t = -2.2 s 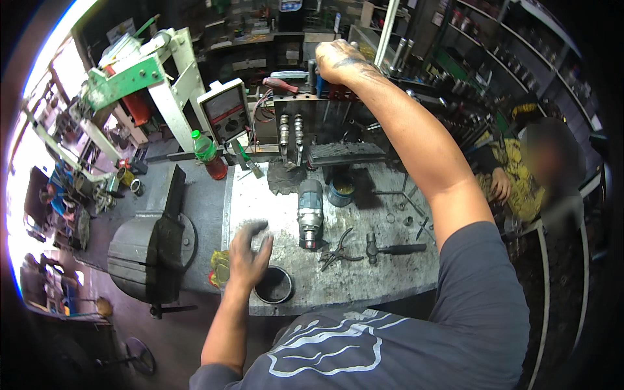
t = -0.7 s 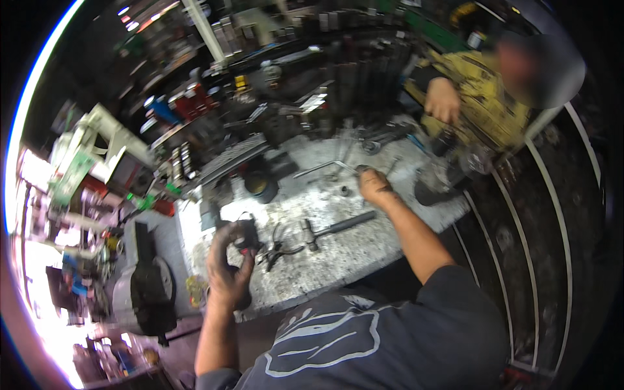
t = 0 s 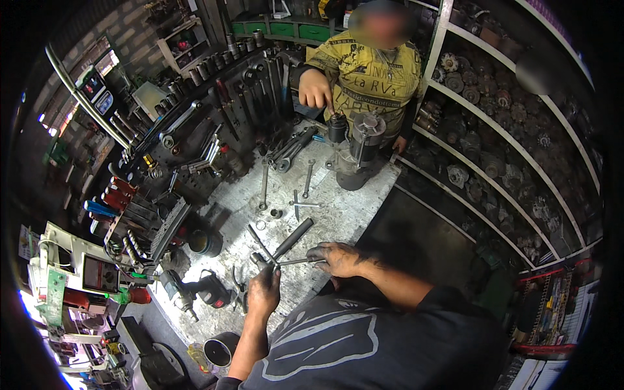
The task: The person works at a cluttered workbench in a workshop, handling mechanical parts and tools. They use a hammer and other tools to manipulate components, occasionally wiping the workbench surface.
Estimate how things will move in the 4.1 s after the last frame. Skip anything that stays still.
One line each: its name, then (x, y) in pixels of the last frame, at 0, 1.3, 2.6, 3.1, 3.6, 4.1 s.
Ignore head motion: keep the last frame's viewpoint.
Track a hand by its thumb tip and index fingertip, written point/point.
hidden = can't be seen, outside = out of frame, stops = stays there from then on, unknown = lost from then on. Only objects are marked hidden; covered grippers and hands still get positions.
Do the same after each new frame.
L-shaped socket wrench: (268, 256) (248, 260) stops
L-shaped socket wrench: (291, 261) (263, 265) (261, 280) stops
small combination wrench: (308, 178) (300, 191) (343, 120) (345, 118) (312, 203) (309, 200)
left hand: (278, 273)/(274, 269) (275, 265)/(258, 256) (347, 124)/(343, 123) (350, 128)/(346, 122) (314, 224)/(304, 222) (278, 294)/(261, 292)
right hand: (318, 268)/(310, 253) (301, 200)/(294, 193) (352, 115)/(350, 110) (351, 113)/(351, 107) (330, 205)/(329, 204) (296, 236)/(284, 226)

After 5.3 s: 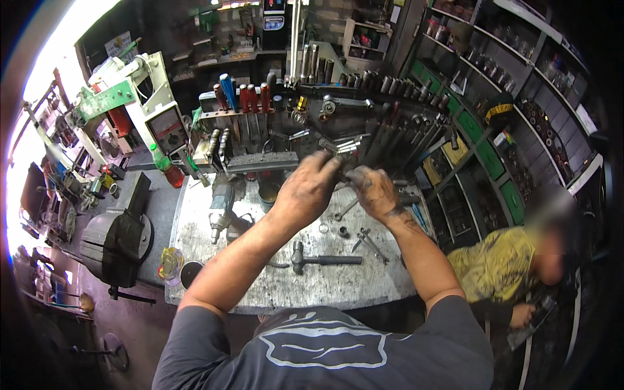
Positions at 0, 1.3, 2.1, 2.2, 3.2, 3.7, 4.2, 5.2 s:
L-shaped socket wrench: (342, 180) (329, 162) (324, 156) (324, 157) (331, 169) (334, 158) (335, 153) (332, 151)
thin blue-handled tool: (417, 214) (417, 214) (417, 214) (417, 214) (417, 214) (417, 214) (417, 214) (424, 200)
left hand: (328, 185)/(335, 165) (342, 163)/(323, 151) (328, 145)/(328, 147) (327, 144)/(327, 147) (330, 159)/(330, 160) (331, 150)/(331, 150) (331, 154)/(318, 146) (322, 154)/(311, 142)
right hand: (354, 184)/(350, 174) (337, 142)/(335, 141) (340, 143)/(338, 141) (340, 142)/(339, 141) (393, 196)/(391, 188) (347, 156)/(348, 152) (348, 152)/(354, 149) (394, 194)/(403, 186)

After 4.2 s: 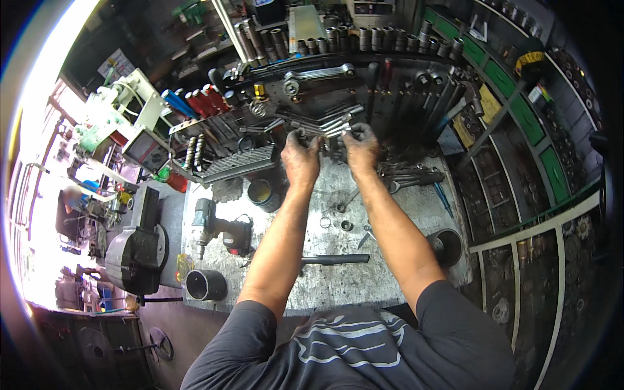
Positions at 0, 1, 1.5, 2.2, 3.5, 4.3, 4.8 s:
small combination wrench: (371, 231) (371, 231) (371, 231) (371, 231) (371, 231) (382, 232) (356, 261)
small combination wrench: (379, 242) (379, 242) (379, 242) (379, 242) (379, 242) (376, 234) (352, 264)
thin blue-handled tool: (443, 198) (447, 181) (448, 173) (135, 121) hidden hidden hidden
left hand: (318, 138)/(302, 132) (306, 141)/(291, 130) (324, 253)/(318, 235) (222, 293)/(219, 283) (202, 285)/(204, 281) (275, 291)/(275, 284) (349, 251)/(356, 246)
right hand: (342, 131)/(349, 126) (411, 172)/(422, 159) (452, 183)/(453, 163) (163, 98)/(159, 81) (171, 106)/(174, 83) (390, 243)/(393, 236) (356, 263)/(361, 251)

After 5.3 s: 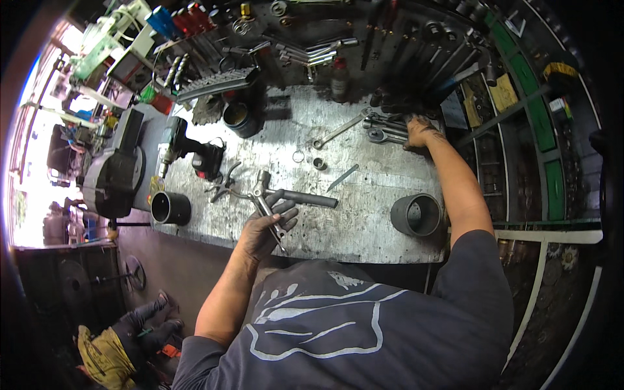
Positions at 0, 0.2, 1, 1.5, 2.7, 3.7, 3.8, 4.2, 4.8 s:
small combination wrench: (269, 216) (265, 228) (272, 228) hidden hidden hidden hidden hidden hidden
long combination wrench: (339, 131) (339, 131) (339, 131) (339, 131) (340, 236) (128, 192) (130, 194) (170, 220) (224, 230)
bunch of wrenches with ratchet: (390, 130) (388, 131) (394, 129) (244, 227) (158, 155) (148, 169) stops
thin flat metal strip: (342, 176) (342, 176) (342, 176) (342, 176) (342, 176) (342, 176) (342, 176) (349, 179) (374, 133)
left hand: (278, 217)/(281, 193) (269, 219)/(270, 199) (269, 217)/(276, 202) (239, 208)/(248, 207) (161, 165)/(157, 161) (144, 196)/(149, 191) (139, 196)/(144, 191) (178, 223)/(179, 222) (223, 242)/(223, 239)
right hand: (407, 148)/(407, 121) (406, 151)/(408, 133) (414, 146)/(410, 138) (272, 243)/(265, 203) (357, 216)/(369, 203) (195, 199)/(194, 180) (263, 177)/(272, 160) (357, 170)/(362, 154) (376, 143)/(368, 132)

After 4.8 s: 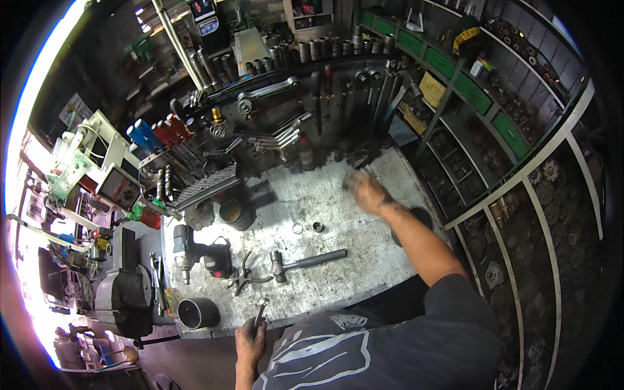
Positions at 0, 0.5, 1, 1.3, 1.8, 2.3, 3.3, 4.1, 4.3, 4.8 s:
cordless impact wrench: (193, 252) (193, 252) (193, 252) (193, 252) (193, 252) (193, 252) (193, 252) (184, 248) (190, 234) (188, 245)
long combination wrench: (260, 313) (255, 329) (265, 330) (263, 327) (262, 327) (239, 320) (253, 313) (230, 308) (230, 308) (230, 300)
thin flat metal strip: (350, 182) (350, 51) (341, 50) hidden hidden hidden hidden hidden hidden hidden
chrome socket: (186, 277) (186, 277) (186, 277) (186, 277) (186, 277) (186, 277) (186, 277) (186, 282) (190, 289) (202, 305)
left hand: (263, 325)/(261, 323) (261, 340)/(259, 338) (269, 343)/(266, 340) (268, 339)/(265, 336) (268, 340)/(264, 338) (244, 331)/(242, 333) (255, 325)/(252, 321) (201, 280)/(197, 276) (195, 279)/(197, 282) (218, 304)/(208, 290)
right hand: (354, 190)/(344, 183) (351, 61)/(346, 55) (342, 57)/(338, 51) (340, 57)/(341, 51) (309, 57)/(307, 46) (265, 65)/(265, 54) (283, 279)/(274, 267) (190, 275)/(179, 252) (188, 275)/(187, 264) (226, 303)/(212, 302)

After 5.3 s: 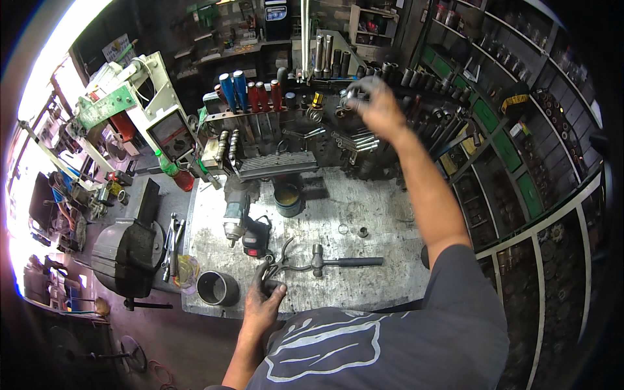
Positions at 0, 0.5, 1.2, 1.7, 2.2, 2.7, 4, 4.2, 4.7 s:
cordless impact wrench: (239, 213) (239, 213) (239, 213) (239, 213) (238, 210) (232, 212) (385, 165) (383, 162) (378, 162)
long combination wrench: (265, 274) (263, 275) (264, 273) (259, 285) stops
short dark steel socket: (363, 232) (363, 232) (363, 232) (285, 273) (233, 245) (228, 250) (389, 184) (386, 176) (380, 171)
chrome socket: (347, 96) (357, 62) hidden hidden hidden hidden hidden hidden hidden
left hand: (284, 287)/(267, 264) (272, 304)/(262, 290) (278, 301)/(271, 288) (277, 279)/(286, 269) (232, 250)/(235, 245) (240, 254)/(225, 242) (313, 318)/(300, 299) (317, 323)/(302, 306) (304, 316)/(293, 300)
right hand: (348, 98)/(354, 85) (352, 74)/(357, 62) (353, 147)/(360, 126) (290, 287)/(284, 267) (227, 219)/(229, 194) (222, 226)/(226, 198) (382, 165)/(383, 154) (379, 154)/(379, 145) (407, 194)/(406, 186)

